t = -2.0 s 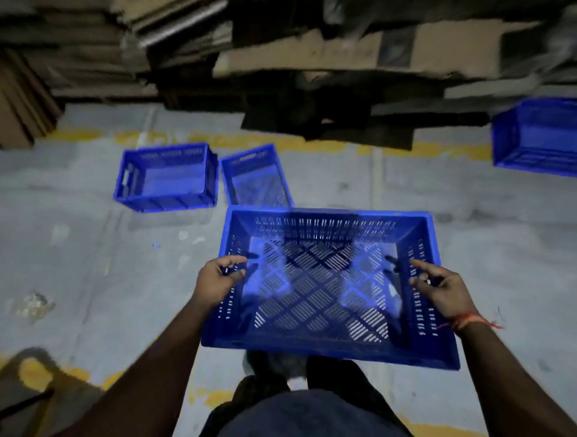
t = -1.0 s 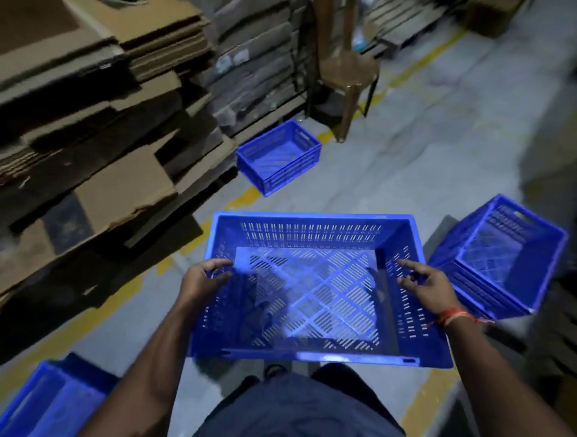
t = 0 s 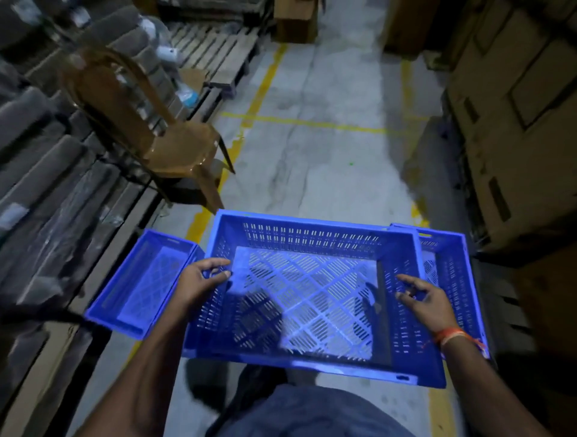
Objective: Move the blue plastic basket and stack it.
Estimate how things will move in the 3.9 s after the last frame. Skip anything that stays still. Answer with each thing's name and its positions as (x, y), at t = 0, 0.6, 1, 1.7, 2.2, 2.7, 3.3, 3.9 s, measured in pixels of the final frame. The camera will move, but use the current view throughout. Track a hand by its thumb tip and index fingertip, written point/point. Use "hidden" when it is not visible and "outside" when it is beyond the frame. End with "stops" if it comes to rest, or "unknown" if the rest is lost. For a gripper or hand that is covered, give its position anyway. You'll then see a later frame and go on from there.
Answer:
blue basket with lattice bottom: (314, 297) (352, 210) (396, 207) (424, 216) (434, 244) (448, 266) (449, 271) (449, 273)
left hand: (227, 279)/(228, 269) (302, 161)/(309, 154) (364, 152)/(375, 143) (424, 161)/(432, 160) (435, 195)/(447, 197) (446, 216)/(458, 220) (450, 221)/(462, 223) (450, 220)/(459, 223)
right hand: (397, 296)/(397, 277) (417, 250)/(427, 237) (450, 259)/(463, 251) (441, 276)/(461, 272) (442, 301)/(456, 305) (456, 324)/(468, 326) (464, 332)/(473, 333) (463, 332)/(472, 334)

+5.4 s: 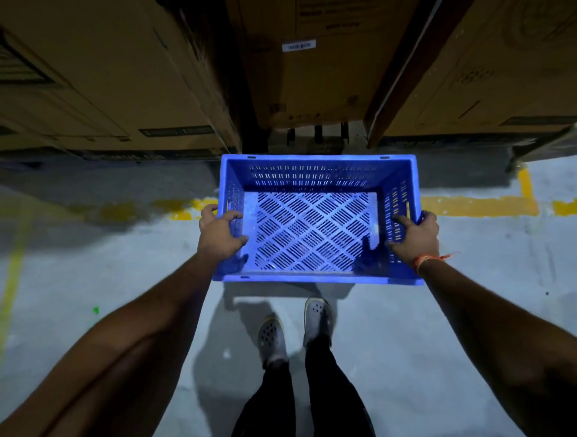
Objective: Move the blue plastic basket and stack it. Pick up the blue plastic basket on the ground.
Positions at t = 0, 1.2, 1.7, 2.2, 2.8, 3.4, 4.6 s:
blue basket with lattice bottom: (319, 219) (332, 348) (332, 348) (332, 348) (332, 348) hidden hidden
left hand: (245, 241)/(239, 219) outside outside outside outside outside outside
right hand: (387, 245)/(396, 222) outside outside outside outside outside outside

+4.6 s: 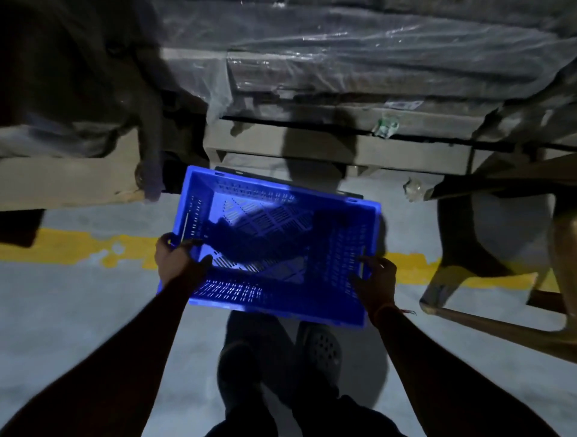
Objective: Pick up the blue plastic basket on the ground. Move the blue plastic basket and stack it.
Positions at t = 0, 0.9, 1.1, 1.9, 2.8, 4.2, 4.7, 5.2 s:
blue basket with lattice bottom: (273, 246) (334, 329) hidden hidden hidden hidden hidden hidden
left hand: (209, 262)/(199, 247) (159, 291)/(165, 276) (80, 335)/(83, 309) unknown
right hand: (348, 280)/(358, 264) (456, 310)/(447, 285) outside unknown

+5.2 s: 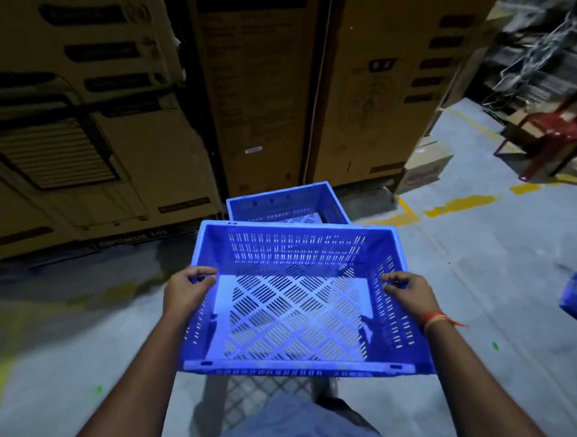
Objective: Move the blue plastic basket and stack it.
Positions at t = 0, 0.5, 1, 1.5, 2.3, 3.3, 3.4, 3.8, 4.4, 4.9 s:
blue basket with lattice bottom: (302, 299) (317, 238) (296, 193) (292, 192) (295, 190) (293, 191) (294, 189) (293, 196) stops
left hand: (214, 279)/(215, 271) (239, 238)/(239, 235) (234, 197)/(234, 193) (239, 202)/(237, 195) (240, 203)/(241, 195) (241, 215)/(237, 206) (247, 215)/(241, 205) (252, 213)/(249, 205) (254, 227)/(255, 219) (259, 255)/(259, 249)
right hand: (384, 290)/(382, 284) (377, 219)/(375, 215) (348, 180)/(345, 176) (341, 183)/(337, 180) (339, 182)/(336, 181) (341, 188)/(338, 184) (341, 190)/(339, 183) (349, 188)/(346, 181) (355, 211)/(348, 206) (357, 238)/(350, 234)

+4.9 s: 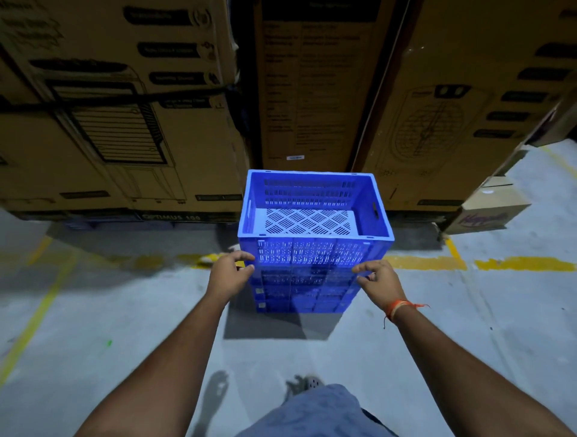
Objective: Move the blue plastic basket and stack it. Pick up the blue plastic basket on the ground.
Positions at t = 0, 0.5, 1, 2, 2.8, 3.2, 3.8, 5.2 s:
left hand: (251, 270)/(253, 264) (269, 271)/(271, 264) (389, 299)/(394, 293) outside outside outside outside outside
right hand: (361, 280)/(353, 274) (366, 293)/(359, 286) (468, 356)/(461, 346) outside outside outside outside outside

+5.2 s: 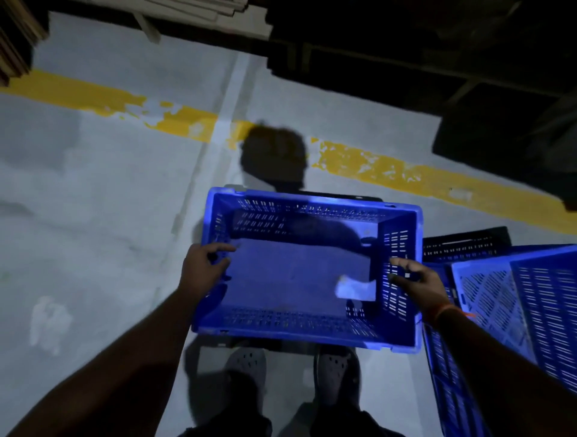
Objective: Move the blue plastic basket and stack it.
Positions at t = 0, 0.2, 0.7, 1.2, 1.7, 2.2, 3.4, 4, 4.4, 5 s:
blue basket with solid bottom: (309, 268) (311, 279) outside hidden hidden hidden hidden hidden hidden hidden
right hand: (390, 281)/(390, 264) (406, 291)/(406, 272) unknown

